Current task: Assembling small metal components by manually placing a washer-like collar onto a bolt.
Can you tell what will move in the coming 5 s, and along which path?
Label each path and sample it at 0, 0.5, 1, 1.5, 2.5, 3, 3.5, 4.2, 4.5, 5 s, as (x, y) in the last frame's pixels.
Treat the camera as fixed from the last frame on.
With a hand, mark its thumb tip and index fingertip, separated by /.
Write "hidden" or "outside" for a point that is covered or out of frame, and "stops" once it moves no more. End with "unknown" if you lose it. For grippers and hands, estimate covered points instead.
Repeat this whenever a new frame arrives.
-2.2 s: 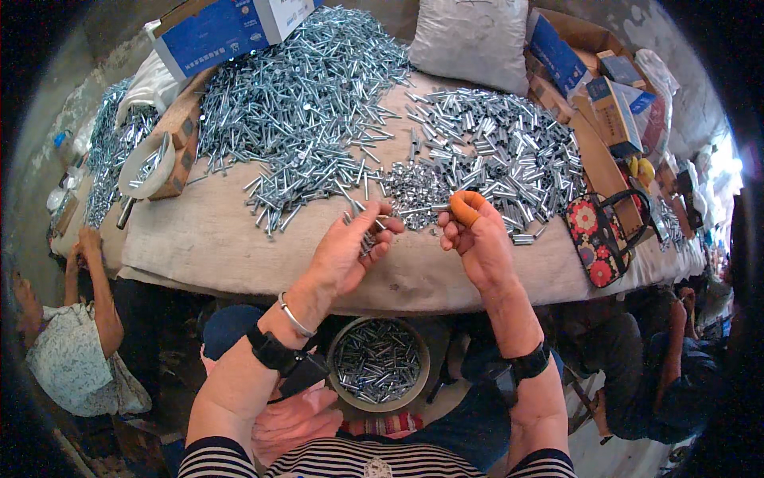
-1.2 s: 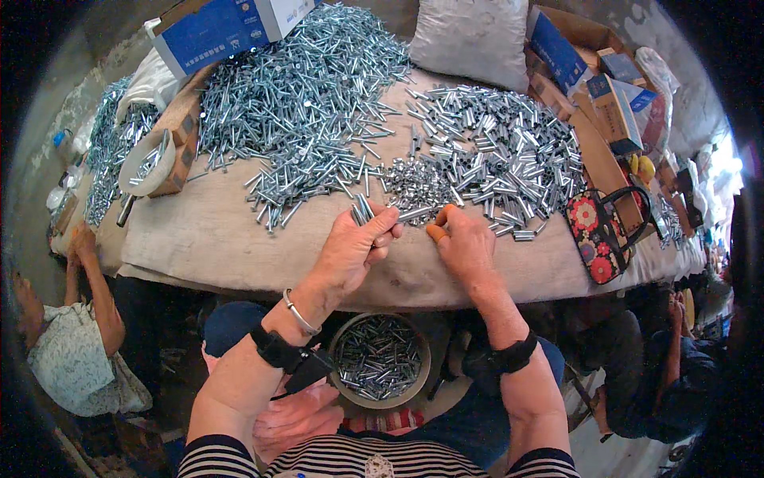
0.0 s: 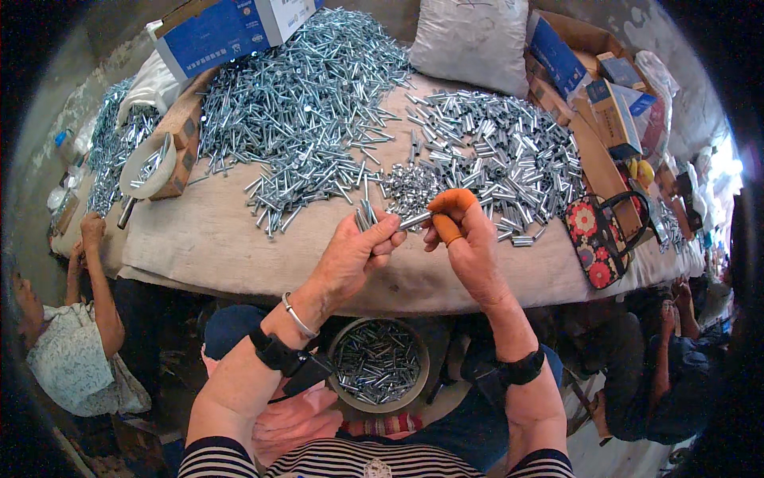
bunch of steel bolts: (366, 215) (369, 216) (365, 211) (359, 211) (387, 236) (390, 229) (388, 221) (379, 220) (363, 211) (362, 212)
metal sleeve collar: hidden hidden hidden hidden hidden (446, 211) (425, 224) (424, 228) (406, 214) (405, 214)
left hand: (393, 216)/(396, 225) (394, 216)/(392, 225) (393, 212)/(392, 222) (385, 211)/(384, 216) (409, 244)/(415, 243) (412, 237)/(409, 234) (405, 222)/(409, 222) (402, 223)/(404, 223) (388, 210)/(389, 217) (388, 212)/(389, 218)
right hand: (437, 216)/(433, 204) (439, 214)/(436, 205) (445, 209)/(438, 209) (437, 211)/(432, 208) (481, 204)/(480, 198) (457, 206)/(447, 193) (443, 218)/(432, 211) (435, 226)/(426, 215) (467, 210)/(464, 204) (445, 234)/(455, 229)

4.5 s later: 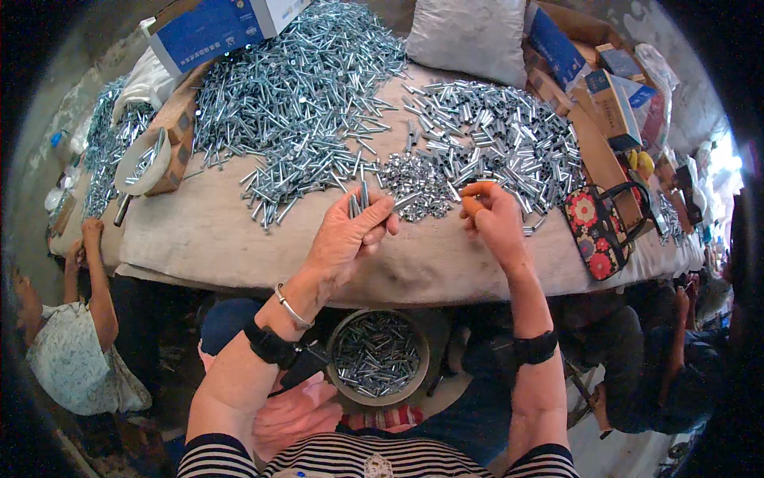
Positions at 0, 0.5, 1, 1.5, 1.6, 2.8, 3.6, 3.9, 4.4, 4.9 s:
bunch of steel bolts: (359, 201) (359, 201) (372, 207) (368, 205) (366, 207) (361, 204) (387, 225) (384, 220) (385, 221) (386, 212)
metal sleeve collar: (403, 203) (403, 203) (417, 211) (413, 212) (412, 213) (409, 207) hidden hidden hidden hidden
metal sleeve collar: hidden hidden hidden hidden hidden hidden (488, 189) (435, 208) (429, 217) (431, 223)
left hand: (385, 199)/(386, 206) (385, 202)/(386, 207) (396, 206)/(396, 212) (395, 206)/(394, 213) (394, 206)/(395, 213) (387, 200)/(390, 208) (410, 226)/(414, 231) (404, 223)/(404, 223) (405, 227)/(400, 221) (405, 211)/(407, 218)
right hand: (466, 199)/(463, 193) (444, 224)/(454, 218) (435, 211)/(434, 199) (433, 211)/(433, 199) (433, 209)/(433, 203) (437, 197)/(430, 203) (483, 190)/(484, 185) (447, 209)/(439, 202) (443, 216)/(431, 209) (443, 214)/(433, 207)

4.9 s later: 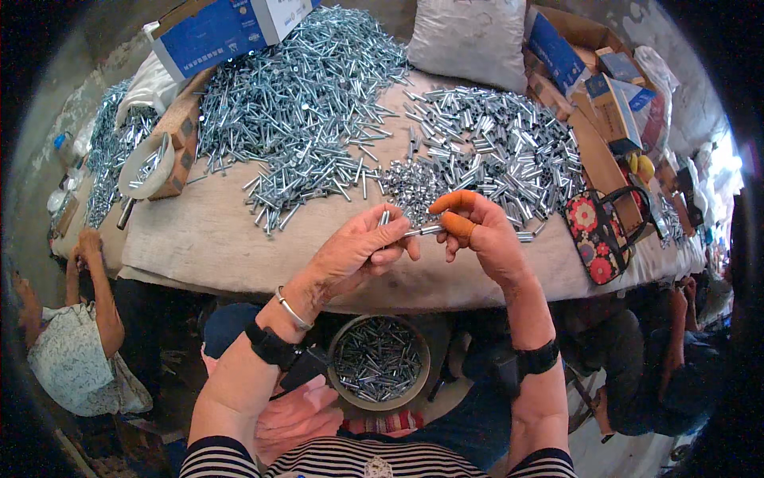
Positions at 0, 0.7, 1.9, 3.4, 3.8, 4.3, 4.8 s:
bunch of steel bolts: (386, 219) (373, 215) (373, 205) (404, 216) (399, 221) (397, 212) (380, 210)
metal sleeve collar: (430, 229) (413, 220) (417, 208) hidden hidden hidden hidden
metal sleeve collar: hidden hidden hidden (461, 200) (446, 216) (436, 226) (418, 210)
left hand: (404, 218)/(406, 224) (394, 214)/(392, 217) (397, 203)/(396, 207) (424, 218)/(426, 219) (423, 228)/(420, 226) (413, 212)/(420, 219) (402, 206)/(402, 211)
right hand: (442, 220)/(432, 213) (436, 231)/(440, 222) (447, 196)/(438, 203) (470, 207)/(464, 200) (460, 218)/(451, 211) (450, 220)/(441, 214) (455, 218)/(459, 213)

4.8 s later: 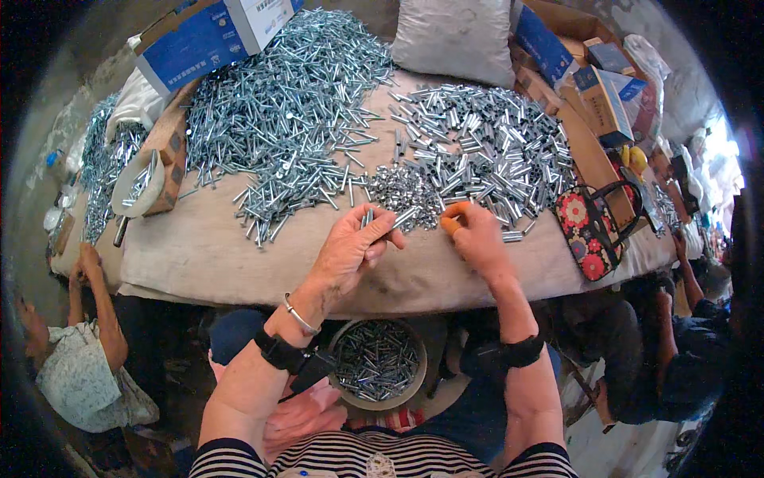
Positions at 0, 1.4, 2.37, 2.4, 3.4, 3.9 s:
bunch of steel bolts: (368, 219) (374, 224) (371, 220) (371, 221) (389, 235) (390, 237)
metal sleeve collar: hidden hidden hidden hidden (439, 218) (422, 223)
left hand: (389, 214)/(390, 219) (395, 220)/(396, 226) (394, 218)/(396, 225) (393, 217)/(395, 224) (405, 235)/(403, 232) (412, 239)/(403, 239)
right hand: (444, 221)/(449, 215) (431, 221)/(429, 210) (436, 211)/(430, 212) (437, 212)/(430, 213) (448, 217)/(443, 208) (436, 218)/(429, 205)

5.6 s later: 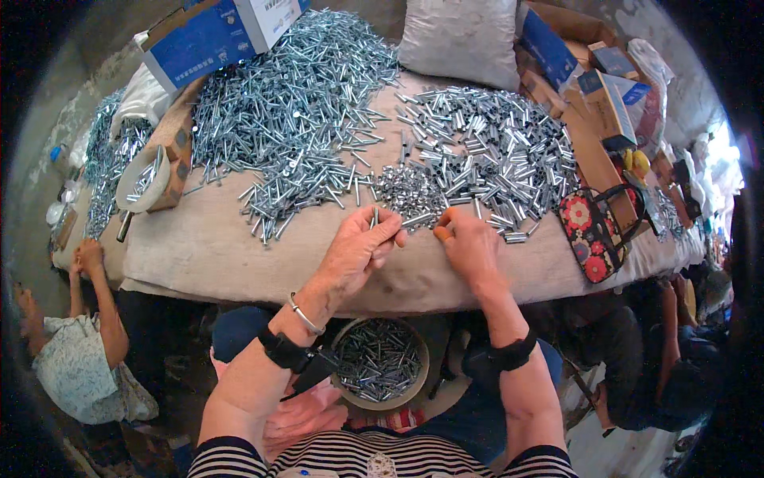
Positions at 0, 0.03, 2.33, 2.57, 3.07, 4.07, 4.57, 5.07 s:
metal sleeve collar: (413, 221) (413, 221) (418, 220) (415, 217) (415, 220) (414, 264) hidden hidden
steel bolt: hidden hidden hidden hidden hidden (385, 228) (414, 233) (419, 228)
left hand: (395, 217)/(394, 219) (395, 217)/(395, 220) (398, 215)/(399, 222) (393, 211)/(395, 218) (396, 213)/(397, 218) (406, 229)/(410, 240) (411, 227)/(417, 234) (412, 231)/(421, 218)
right hand: (441, 231)/(448, 223) (441, 231)/(448, 223) (436, 217)/(428, 217) (445, 208)/(435, 205) (437, 211)/(432, 214) (468, 205)/(468, 208) (496, 216)/(495, 211) (455, 206)/(444, 198)

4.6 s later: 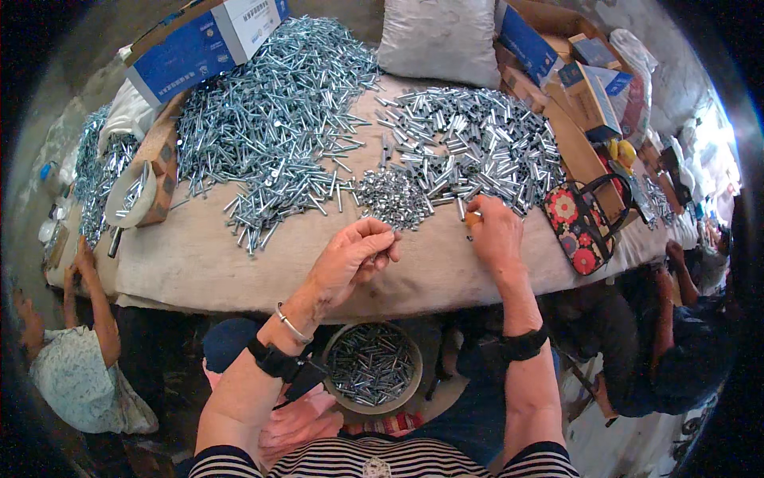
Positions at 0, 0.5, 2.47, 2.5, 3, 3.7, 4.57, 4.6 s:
metal sleeve collar: hidden (413, 219) (393, 224) (393, 224) (395, 227) (399, 227) (397, 230) (400, 233)
left hand: (388, 231)/(395, 237) (389, 234)/(398, 221) (375, 221)/(374, 224) (376, 221)/(375, 224) (376, 224)/(376, 227) (379, 224)/(379, 227) stops
right hand: (476, 214)/(475, 209) (431, 207)/(420, 200) (419, 217)/(411, 208) (418, 218)/(410, 209) (418, 217)/(414, 209) (421, 208)/(417, 227) (421, 220)/(418, 222) (422, 221)/(421, 224)

